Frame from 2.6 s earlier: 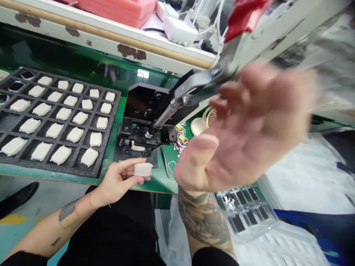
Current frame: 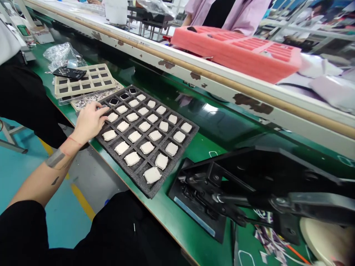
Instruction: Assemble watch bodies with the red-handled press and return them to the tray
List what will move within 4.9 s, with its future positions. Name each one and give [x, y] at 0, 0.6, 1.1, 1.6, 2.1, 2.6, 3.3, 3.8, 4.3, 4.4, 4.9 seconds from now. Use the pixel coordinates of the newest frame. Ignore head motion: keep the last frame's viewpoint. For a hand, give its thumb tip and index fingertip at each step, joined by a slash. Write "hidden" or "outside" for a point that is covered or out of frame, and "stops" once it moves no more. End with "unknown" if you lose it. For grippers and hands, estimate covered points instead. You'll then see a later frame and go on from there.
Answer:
black tweezers: [235, 242] outside outside outside outside outside [234, 241] stops
white watch body: hidden hidden [215, 238] [210, 237] [212, 232] [209, 237] [207, 239] [210, 244] [209, 246] [207, 246] [215, 256]

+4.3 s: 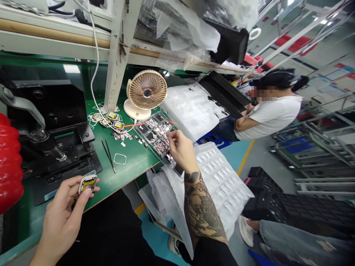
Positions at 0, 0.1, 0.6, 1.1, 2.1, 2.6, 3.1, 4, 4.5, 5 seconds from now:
red press handle: [8, 164] [8, 164] [8, 164] [8, 164] [8, 164] [8, 164] [8, 164] [8, 164] [8, 164] [72, 137]
white watch body: [88, 184] [90, 185] [96, 183] [92, 186] hidden hidden [87, 184] [89, 180] [92, 187] [89, 179]
white watch back cover: hidden hidden hidden hidden hidden [222, 222] [213, 196] [87, 176] [91, 185] [89, 178]
small watch component: [168, 135] [173, 136] [102, 174] [98, 180] hidden hidden hidden hidden hidden hidden
left hand: [90, 187]/[87, 179] [90, 188]/[87, 180] [96, 187]/[100, 180] [96, 188]/[98, 186] unknown
right hand: [170, 139]/[168, 138] [173, 138]/[171, 137] [109, 174]/[103, 173] [97, 179]/[93, 177] [112, 203]/[112, 181] [224, 228]/[222, 217] [219, 203]/[218, 194] [97, 180]/[92, 167] [96, 182]/[92, 184] outside

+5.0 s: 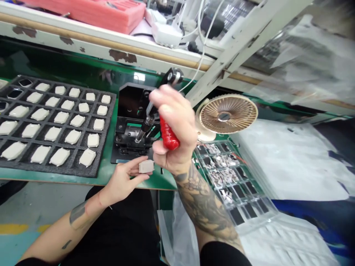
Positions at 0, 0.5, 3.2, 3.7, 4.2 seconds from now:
red press handle: [169, 132] [181, 134] stops
black tweezers: hidden hidden hidden [168, 177] [166, 169]
white watch body: [146, 167] [132, 175] hidden hidden hidden
white watch body: hidden hidden [119, 172] [140, 164] [139, 165]
white watch back cover: [146, 166] [132, 175] hidden hidden hidden
left hand: [149, 176]/[149, 160] [132, 181]/[135, 165] [116, 177]/[120, 160] [141, 167]/[143, 156] [141, 168]/[144, 172]
right hand: [157, 137]/[152, 108] [149, 157]/[139, 147] [170, 151]/[164, 150] [155, 171]/[156, 165] [155, 166]/[154, 162]

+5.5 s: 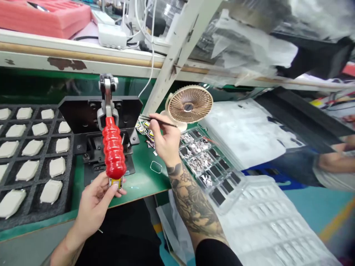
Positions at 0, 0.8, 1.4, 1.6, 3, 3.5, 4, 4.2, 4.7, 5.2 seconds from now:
black tweezers: [159, 121] [140, 158] stops
white watch body: [115, 181] [115, 181] [123, 185] [124, 184] [111, 179] [114, 178] [116, 177] [117, 176] [119, 178] [123, 183]
white watch back cover: hidden hidden hidden hidden hidden outside [262, 259] [167, 197] [118, 176] [122, 181]
small watch component: hidden [189, 149] [132, 179] [129, 179] hidden hidden hidden hidden hidden hidden
left hand: [117, 182]/[118, 168] [120, 185]/[117, 172] [124, 188]/[127, 184] [124, 188]/[127, 184] [114, 186]/[114, 184] unknown
right hand: [156, 120]/[151, 114] [192, 152]/[189, 152] [135, 177]/[133, 179] [132, 176]/[126, 178] [125, 205]/[128, 183] outside outside/[262, 254] [175, 207]/[174, 200] [124, 182]/[119, 173] [126, 181]/[123, 180]

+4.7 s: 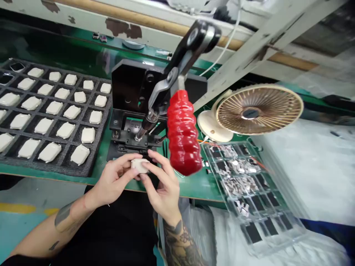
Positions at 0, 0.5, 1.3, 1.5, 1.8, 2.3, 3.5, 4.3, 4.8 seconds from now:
red press handle: [184, 133] [184, 133] [189, 133] [313, 121] outside stops
black tweezers: [165, 148] [165, 148] [165, 148] [165, 148] [165, 148] [165, 148] [165, 148] [165, 148] [209, 185]
white watch body: hidden hidden hidden hidden [127, 143] [143, 151] outside hidden hidden
white watch body: [139, 167] [143, 173] [140, 166] [140, 166] [133, 178] [131, 158] [140, 140] hidden hidden
white watch back cover: hidden hidden hidden hidden [127, 142] [143, 150] outside hidden hidden
white watch back cover: [140, 165] [143, 172] [139, 165] [139, 166] [132, 177] [130, 157] [140, 139] hidden hidden
left hand: [139, 171]/[143, 157] [138, 176]/[147, 168] [138, 168]/[142, 156] [142, 177]/[141, 161] [132, 184]/[134, 170] [123, 165]/[130, 151] outside unknown
right hand: [145, 173]/[144, 163] [149, 174]/[145, 171] [162, 158]/[160, 105] unknown

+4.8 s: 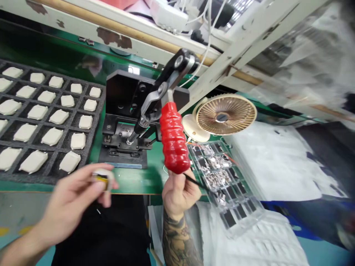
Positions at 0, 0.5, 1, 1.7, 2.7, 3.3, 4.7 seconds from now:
black tweezers: [193, 180] [159, 180] [156, 170] [199, 178] [158, 169] stops
white watch body: hidden [128, 167] [128, 169] [125, 166] [134, 178] [135, 179] hidden
small watch component: hidden hidden hidden hidden [198, 145] [175, 162] hidden
right hand: [175, 173]/[171, 165] [147, 176]/[145, 171] [150, 169]/[146, 167] [197, 175]/[191, 174] [201, 150]/[197, 148] [178, 164]/[177, 161] [191, 224]/[215, 224]

